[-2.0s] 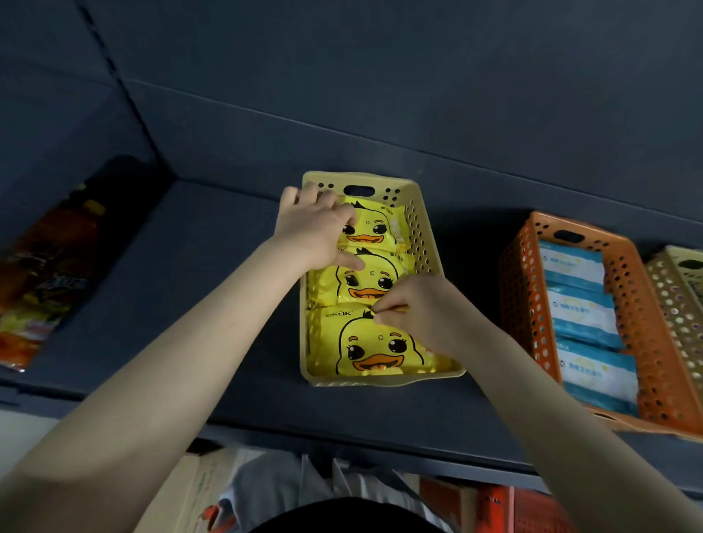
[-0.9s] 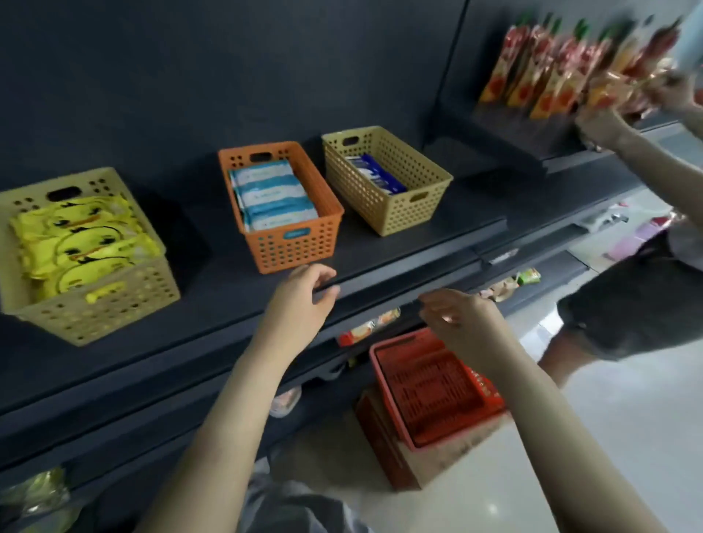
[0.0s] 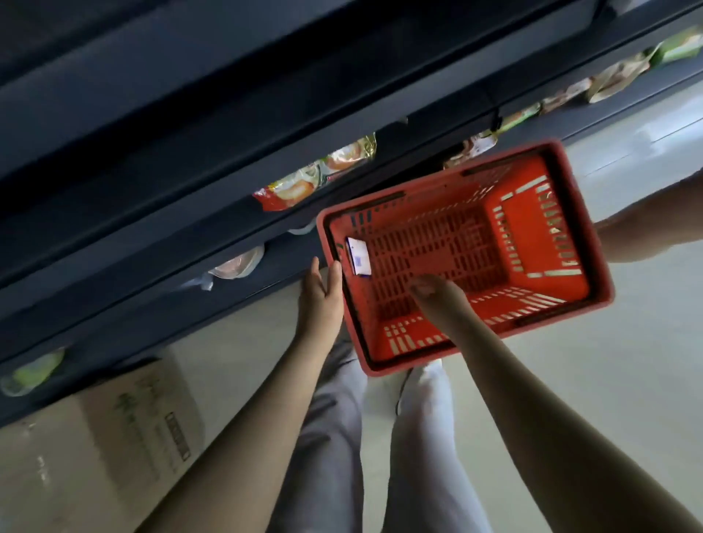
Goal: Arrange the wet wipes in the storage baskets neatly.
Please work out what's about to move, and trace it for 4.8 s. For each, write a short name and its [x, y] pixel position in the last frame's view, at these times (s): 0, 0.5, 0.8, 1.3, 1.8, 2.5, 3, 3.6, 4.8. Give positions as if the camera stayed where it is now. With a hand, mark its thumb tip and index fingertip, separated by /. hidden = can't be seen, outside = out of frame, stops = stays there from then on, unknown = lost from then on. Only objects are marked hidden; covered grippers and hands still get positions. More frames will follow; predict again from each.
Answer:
dark blue and white alcohol wipes pack: [359, 256] [356, 254] [356, 251] [379, 254] [462, 395] hidden hidden outside hidden
left hand: [335, 261]/[314, 255] [338, 273]/[336, 265] [339, 274]/[337, 263] [340, 267]/[334, 260] [389, 386]/[390, 360] unknown
right hand: [411, 283]/[409, 286] [351, 252]/[358, 244] [347, 254]/[351, 241] [404, 248]/[398, 245] [586, 298]/[538, 299] unknown

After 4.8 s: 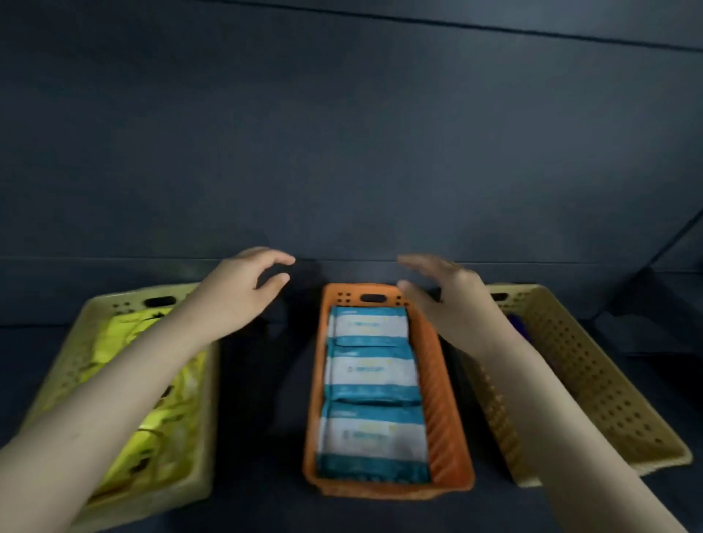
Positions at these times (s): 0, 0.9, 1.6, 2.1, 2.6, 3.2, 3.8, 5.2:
left hand: [284, 277]/[294, 262] [98, 318]/[106, 287] [93, 319]/[102, 287] [91, 319]/[101, 287] [91, 318]/[102, 287] [89, 318]/[99, 289] stops
right hand: [401, 284]/[399, 259] [110, 366]/[131, 325] [93, 369]/[103, 332] [100, 363]/[119, 323] [96, 364]/[106, 327] [82, 387]/[101, 345] [89, 393]/[107, 351] [60, 468]/[85, 421]

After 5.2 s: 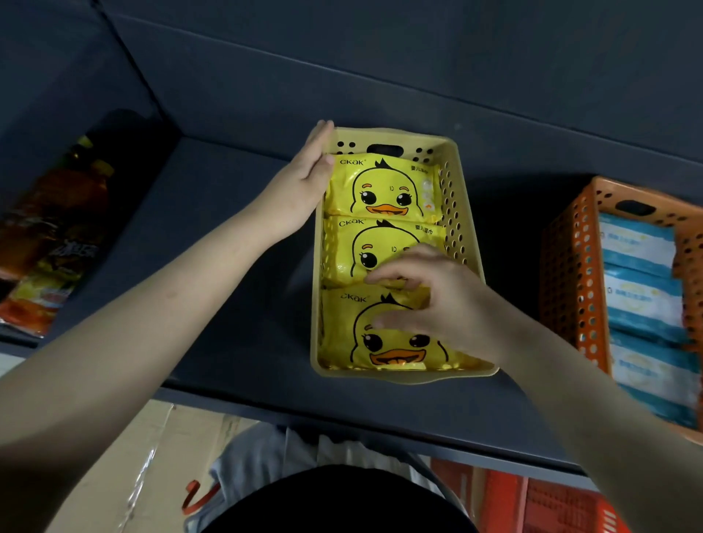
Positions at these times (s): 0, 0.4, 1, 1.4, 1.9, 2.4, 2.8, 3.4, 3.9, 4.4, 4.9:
left hand: [332, 156]/[331, 121] [332, 157]/[330, 122] [336, 158]/[337, 123] [337, 156]/[337, 121] [337, 156]/[338, 121] [337, 155]/[339, 120] [336, 152]/[340, 119] [360, 145]/[360, 112] [555, 173]/[556, 140] [614, 245]/[598, 196] [608, 242]/[600, 196]
right hand: [370, 326]/[361, 279] [374, 302]/[360, 308] [337, 296]/[325, 317] [379, 294]/[361, 299] [350, 284]/[362, 227] [356, 281]/[380, 220] [346, 241]/[361, 195] [475, 173]/[477, 142] [671, 241]/[671, 209] [613, 265]/[627, 227] [627, 253]/[654, 230]

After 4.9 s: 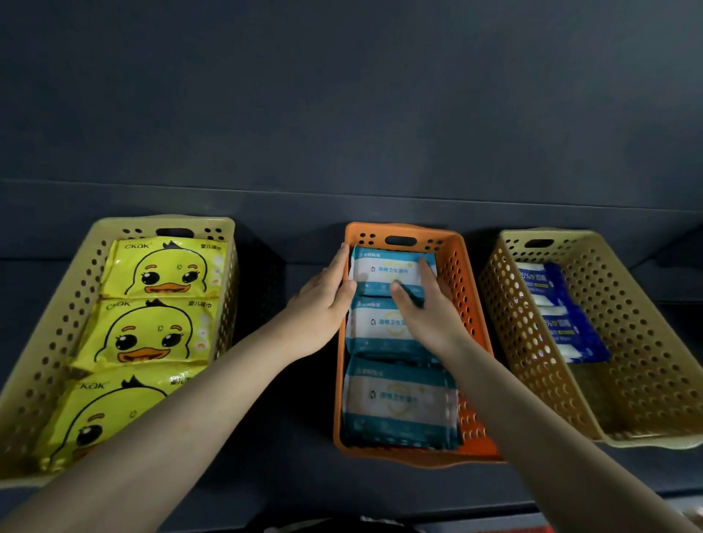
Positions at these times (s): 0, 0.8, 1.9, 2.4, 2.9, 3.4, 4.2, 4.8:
left hand: [356, 279]/[347, 239] [355, 279]/[347, 239] [351, 276]/[343, 237] [352, 277]/[344, 237] [353, 278]/[345, 237] [347, 275]/[342, 237] [348, 279]/[342, 240] [339, 274]/[333, 235]
right hand: [393, 282]/[423, 255] [403, 265]/[415, 261] [425, 319]/[434, 324] [426, 310]/[419, 327] [430, 325]/[432, 347] [427, 318]/[423, 354] [441, 306]/[433, 338] [426, 281]/[404, 311]

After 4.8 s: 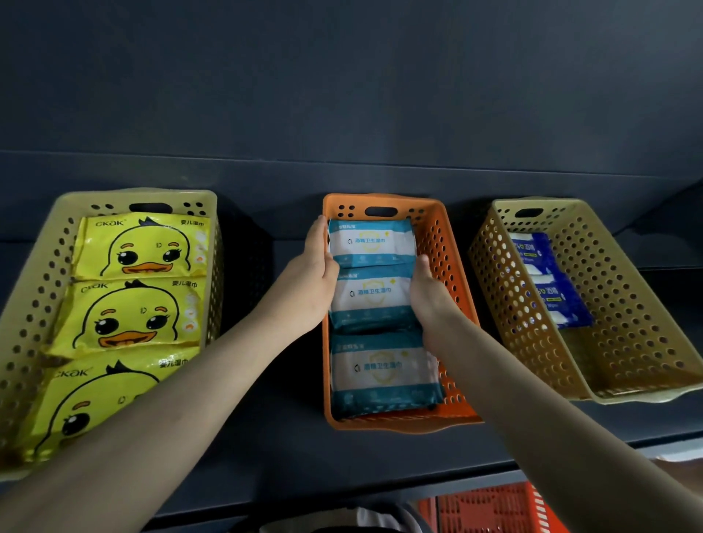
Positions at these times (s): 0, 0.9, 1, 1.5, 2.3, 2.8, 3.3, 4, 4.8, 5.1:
dark blue and white alcohol wipes pack: [562, 301] [562, 301] [562, 301] [562, 301] [562, 301] [562, 301] [577, 292] [589, 291] [660, 300] [660, 300]
left hand: [332, 248]/[324, 207] [487, 248]/[473, 197] [518, 256]/[501, 205] [551, 273]/[519, 214] [560, 273]/[528, 215] [556, 272]/[525, 219] [549, 269]/[523, 220] stops
right hand: [420, 253]/[397, 284] [593, 255]/[586, 252] [589, 256]/[577, 259] [549, 269]/[551, 264] [557, 253]/[543, 257] [541, 310]/[527, 339] [535, 306]/[522, 318] [555, 304]/[546, 317] [522, 280]/[523, 245] [517, 285]/[514, 248]

